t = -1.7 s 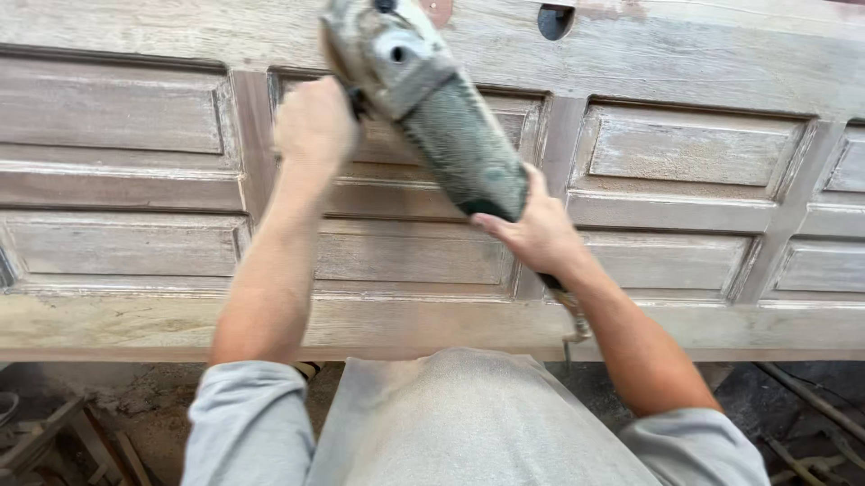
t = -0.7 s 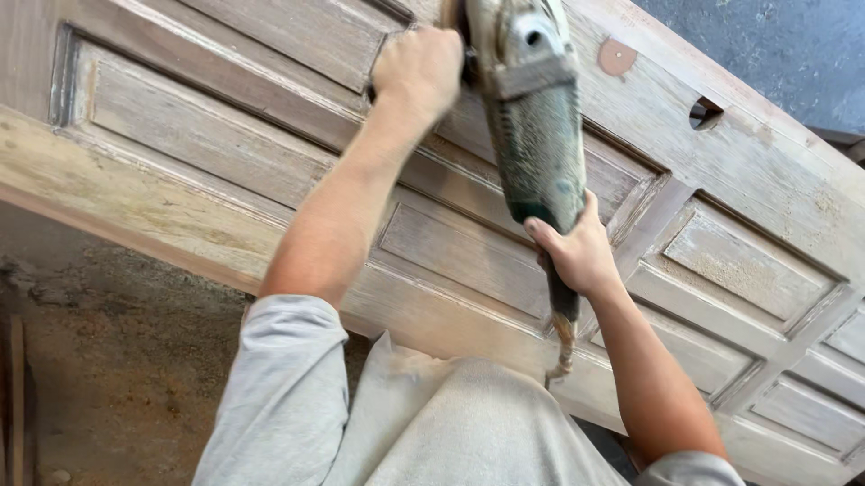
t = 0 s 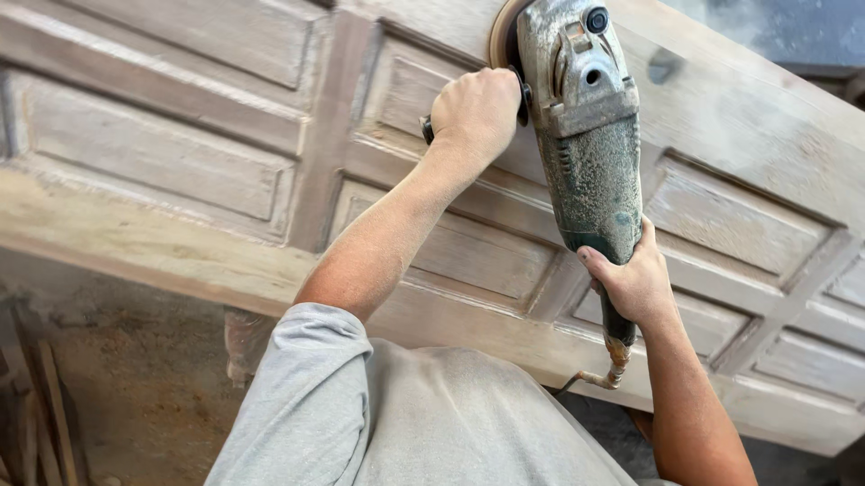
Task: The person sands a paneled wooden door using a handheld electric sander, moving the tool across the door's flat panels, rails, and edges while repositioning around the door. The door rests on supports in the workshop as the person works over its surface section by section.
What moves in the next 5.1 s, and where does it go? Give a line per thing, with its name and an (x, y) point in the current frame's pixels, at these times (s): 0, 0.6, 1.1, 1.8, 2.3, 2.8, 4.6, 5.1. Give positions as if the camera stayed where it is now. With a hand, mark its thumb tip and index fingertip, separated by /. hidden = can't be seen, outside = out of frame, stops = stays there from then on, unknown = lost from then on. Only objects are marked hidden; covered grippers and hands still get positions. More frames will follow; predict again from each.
green and silver electric disc sander: (589, 151) (693, 232) (530, 113) (394, 24) (569, 140) (338, 9) (621, 167) (526, 85)
left hand: (505, 98)/(500, 108) (647, 156)/(641, 157) (452, 47)/(448, 50) outside (482, 68)/(475, 66) outside (539, 79)/(534, 85) (461, 16)/(451, 16)
right hand: (584, 253)/(627, 218) (643, 313)/(656, 296) (513, 226)/(543, 204) (416, 149)/(476, 105) (553, 245)/(574, 229) (372, 126)/(429, 59) (600, 257)/(643, 227) (522, 196)/(580, 161)

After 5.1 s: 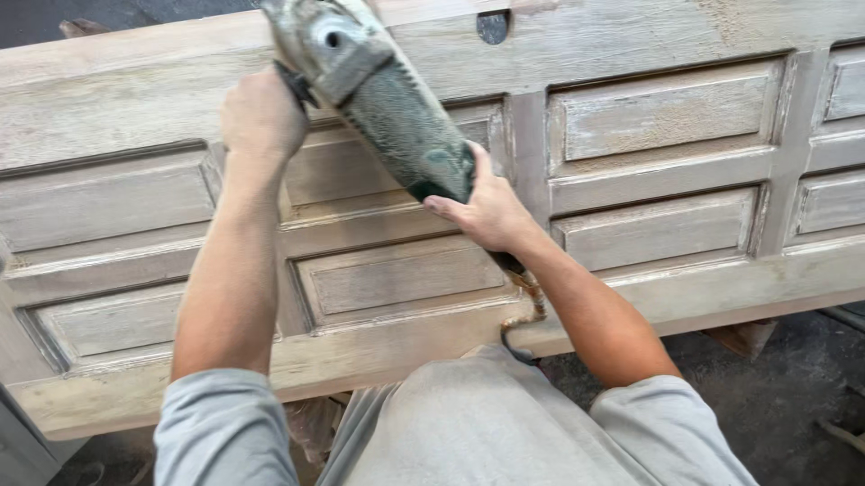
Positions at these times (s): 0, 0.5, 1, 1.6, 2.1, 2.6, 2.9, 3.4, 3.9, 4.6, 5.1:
green and silver electric disc sander: (385, 108) (646, 84) (749, 91) (688, 54) (700, 51) (675, 50) (671, 52) (668, 56) (671, 61) (710, 62) (745, 72)
left hand: (303, 88)/(298, 92) (600, 66)/(563, 41) (684, 63)/(643, 58) (642, 44)/(604, 35) (609, 33)/(573, 27) (599, 28)/(563, 25) (595, 29)/(559, 28) (583, 35)/(546, 37) (591, 36)/(556, 38) (635, 31)/(593, 28) (701, 35)/(691, 28)
right hand: (431, 201)/(475, 139) (656, 185)/(709, 132) (756, 201)/(802, 160) (707, 189)/(743, 140) (726, 197)/(761, 149) (713, 194)/(742, 146) (708, 196)/(738, 147) (713, 197)/(745, 145) (708, 202)/(740, 153) (732, 207)/(761, 163) (744, 214)/(782, 154)

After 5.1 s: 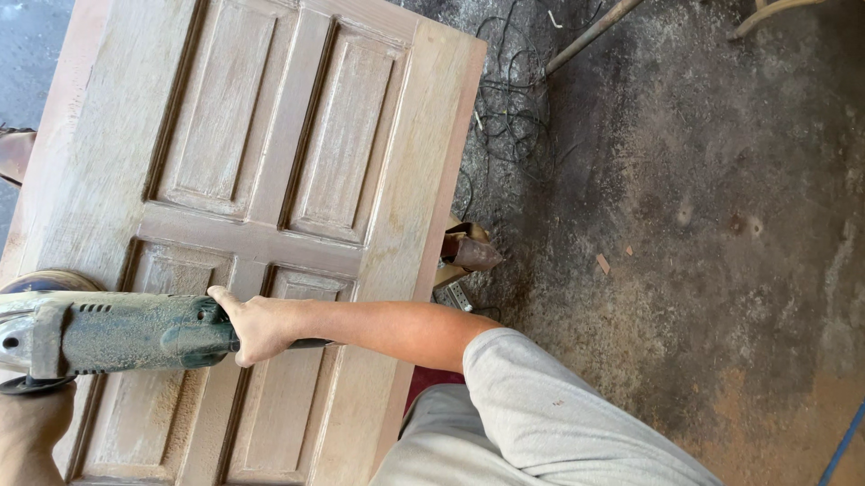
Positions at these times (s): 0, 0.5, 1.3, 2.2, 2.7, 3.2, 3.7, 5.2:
green and silver electric disc sander: (97, 333) (214, 413) outside (643, 382) (611, 303) (707, 252) (735, 228) outside
left hand: (70, 337)/(66, 337) (187, 452)/(169, 456) outside (573, 391)/(560, 382) (567, 334)/(548, 327) (651, 277)/(635, 268) (701, 244)/(685, 243) outside
right hand: (241, 357)/(216, 284) (375, 418)/(335, 347) outside/(558, 475) (728, 460)/(726, 391) (717, 349)/(694, 289) (785, 277)/(778, 230) (820, 265)/(795, 221) outside

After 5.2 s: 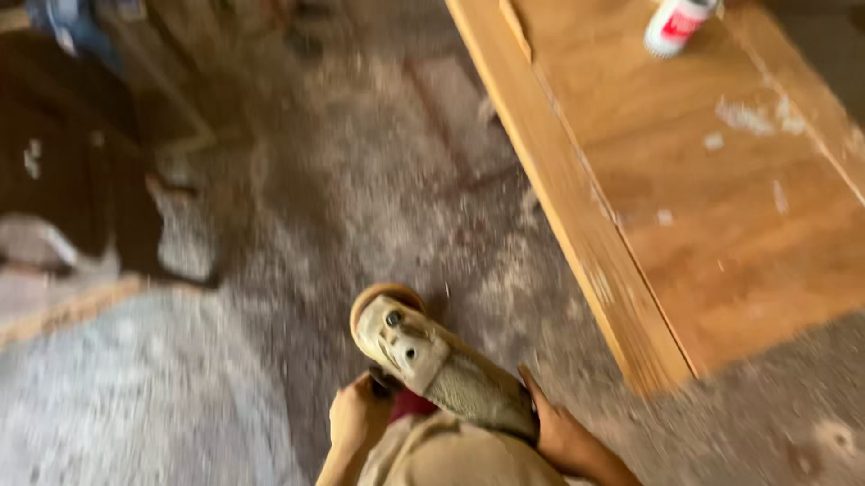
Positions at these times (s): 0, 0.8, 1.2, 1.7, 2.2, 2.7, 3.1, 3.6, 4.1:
green and silver electric disc sander: (439, 371) (485, 131) (497, 90) (504, 98) (504, 105) (506, 110) (492, 68) (504, 89) (503, 71)
left hand: (385, 370)/(381, 371) (437, 101)/(441, 99) (460, 65)/(462, 66) (462, 65)/(462, 69) (462, 70)/(464, 75) (465, 66)/(469, 69) (460, 46)/(460, 46) (464, 51)/(462, 58) (466, 45)/(465, 50)
right hand: (504, 407)/(518, 337) (467, 192)/(523, 175) (474, 150)/(525, 140) (467, 152)/(520, 148) (464, 156)/(519, 153) (461, 164)/(519, 168) (466, 120)/(515, 117) (469, 143)/(518, 146) (474, 123)/(523, 118)

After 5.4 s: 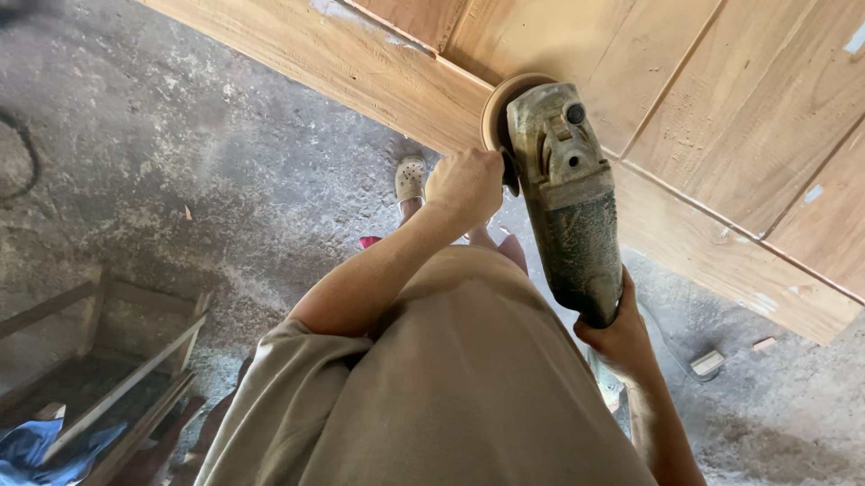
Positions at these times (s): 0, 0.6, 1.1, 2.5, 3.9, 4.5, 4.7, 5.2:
green and silver electric disc sander: (570, 205) (489, 173) (525, 198) (543, 228) (486, 186) (555, 252) (534, 232) (441, 199)
left hand: (483, 187)/(483, 186) (423, 171)/(420, 158) (454, 173)/(447, 173) (474, 197)/(471, 197) (416, 177)/(412, 171) (475, 208)/(474, 208) (452, 202)/(451, 199) (388, 169)/(386, 165)
right hand: (581, 324)/(619, 261) (525, 295)/(565, 229) (545, 324)/(590, 258) (537, 348)/(585, 294) (512, 309)/(551, 245) (540, 356)/(591, 306) (524, 338)/(575, 289) (435, 321)/(493, 277)

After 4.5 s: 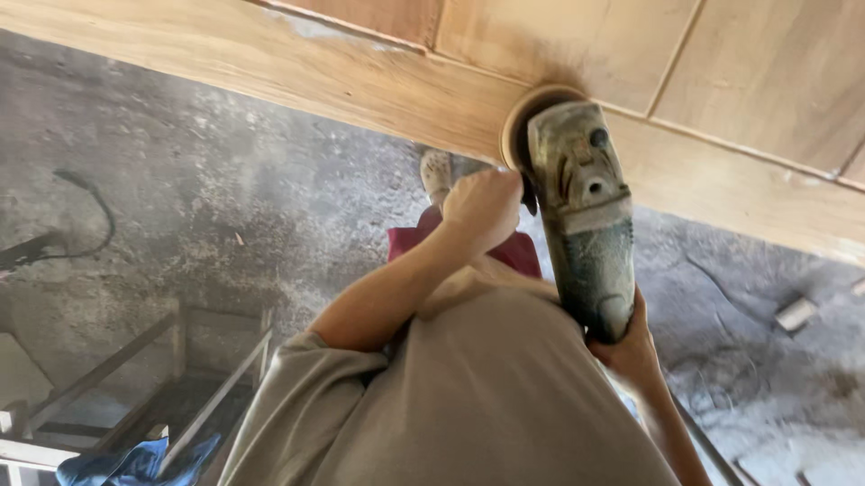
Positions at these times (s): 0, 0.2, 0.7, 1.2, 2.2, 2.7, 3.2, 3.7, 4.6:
green and silver electric disc sander: (587, 223) (561, 205) (456, 187) (499, 223) outside (58, 49) (79, 65) (53, 55) (134, 134)
left hand: (492, 191)/(492, 191) (468, 189)/(467, 186) (397, 167)/(395, 164) (418, 191)/(418, 190) outside outside outside outside (122, 153)/(100, 135)
right hand: (588, 333)/(637, 273) (566, 317)/(617, 257) (470, 311)/(525, 258) (461, 309)/(514, 256) (101, 171)/(134, 85) (114, 206)/(168, 126) (119, 216)/(162, 132) (92, 213)/(175, 154) (252, 236)/(274, 178)

